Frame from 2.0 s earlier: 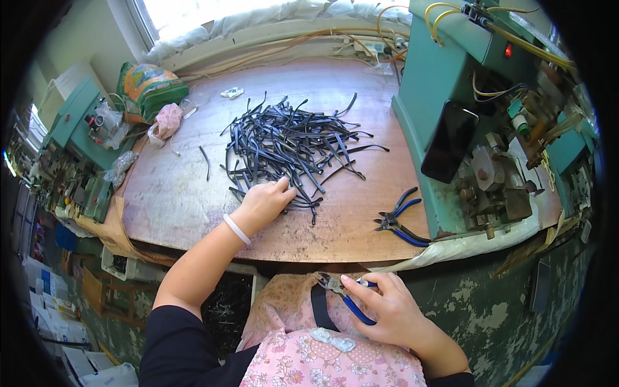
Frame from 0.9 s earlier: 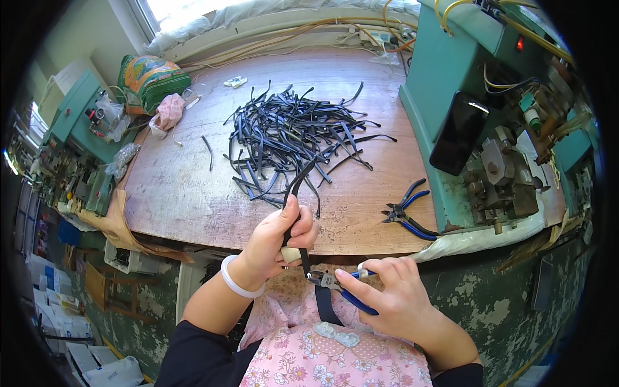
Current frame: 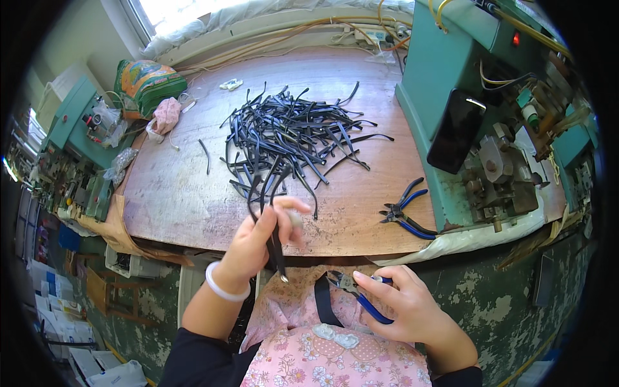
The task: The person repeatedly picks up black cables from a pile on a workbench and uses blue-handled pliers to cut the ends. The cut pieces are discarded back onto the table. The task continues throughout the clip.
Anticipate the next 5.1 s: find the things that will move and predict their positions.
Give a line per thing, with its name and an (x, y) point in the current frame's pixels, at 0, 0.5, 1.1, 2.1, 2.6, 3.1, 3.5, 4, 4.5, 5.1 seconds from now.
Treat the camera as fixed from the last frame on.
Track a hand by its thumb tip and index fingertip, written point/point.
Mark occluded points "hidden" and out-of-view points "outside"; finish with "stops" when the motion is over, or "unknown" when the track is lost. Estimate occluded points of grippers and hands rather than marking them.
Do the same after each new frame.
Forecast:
blue-handled cutting pliers: (356, 290) (361, 286) (342, 286) (347, 296) (345, 297) (341, 281) (340, 284) (338, 280) (355, 280) (342, 282)
bunch of black plastic strips: (269, 224) (305, 191) (290, 219) (229, 198) (286, 186) (280, 216) (277, 242) (237, 283) (268, 194) (271, 213)
left hand: (268, 204)/(291, 229) (303, 190)/(309, 183) (277, 187)/(287, 235) (233, 202)/(248, 211) (283, 185)/(293, 177) (272, 189)/(286, 225) (258, 211)/(282, 243) (230, 288)/(265, 273) (265, 198)/(268, 184) (261, 183)/(280, 218)
right hand: (365, 313)/(353, 277) (364, 312)/(358, 272) (358, 303)/(340, 276) (358, 318)/(343, 286) (356, 317)/(342, 287) (354, 302)/(340, 270) (359, 304)/(340, 275) (349, 305)/(335, 271) (354, 308)/(352, 264) (350, 307)/(340, 270)

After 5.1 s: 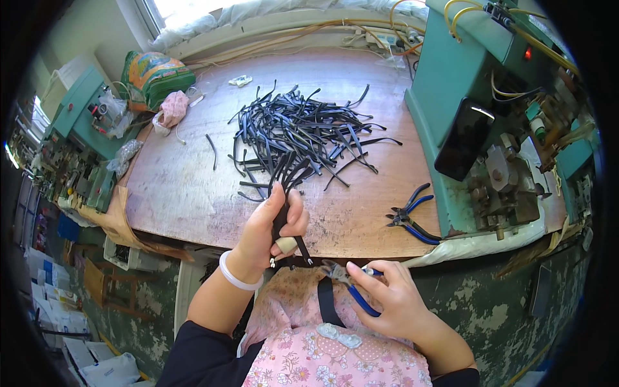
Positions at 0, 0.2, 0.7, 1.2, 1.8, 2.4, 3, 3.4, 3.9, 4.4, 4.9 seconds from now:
bunch of black plastic strips: (282, 211) (291, 216) (255, 250) (253, 247) (236, 186) (279, 198) (289, 226) (250, 274) (256, 234) (296, 201) (290, 224)
left hand: (274, 180)/(291, 217) (279, 184)/(293, 231) (224, 245)/(270, 263) (220, 239)/(263, 259) (256, 190)/(255, 188) (292, 201)/(288, 185) (294, 207)/(301, 241) (255, 272)/(284, 269) (259, 211)/(279, 221) (291, 207)/(292, 195) (285, 196)/(301, 224)

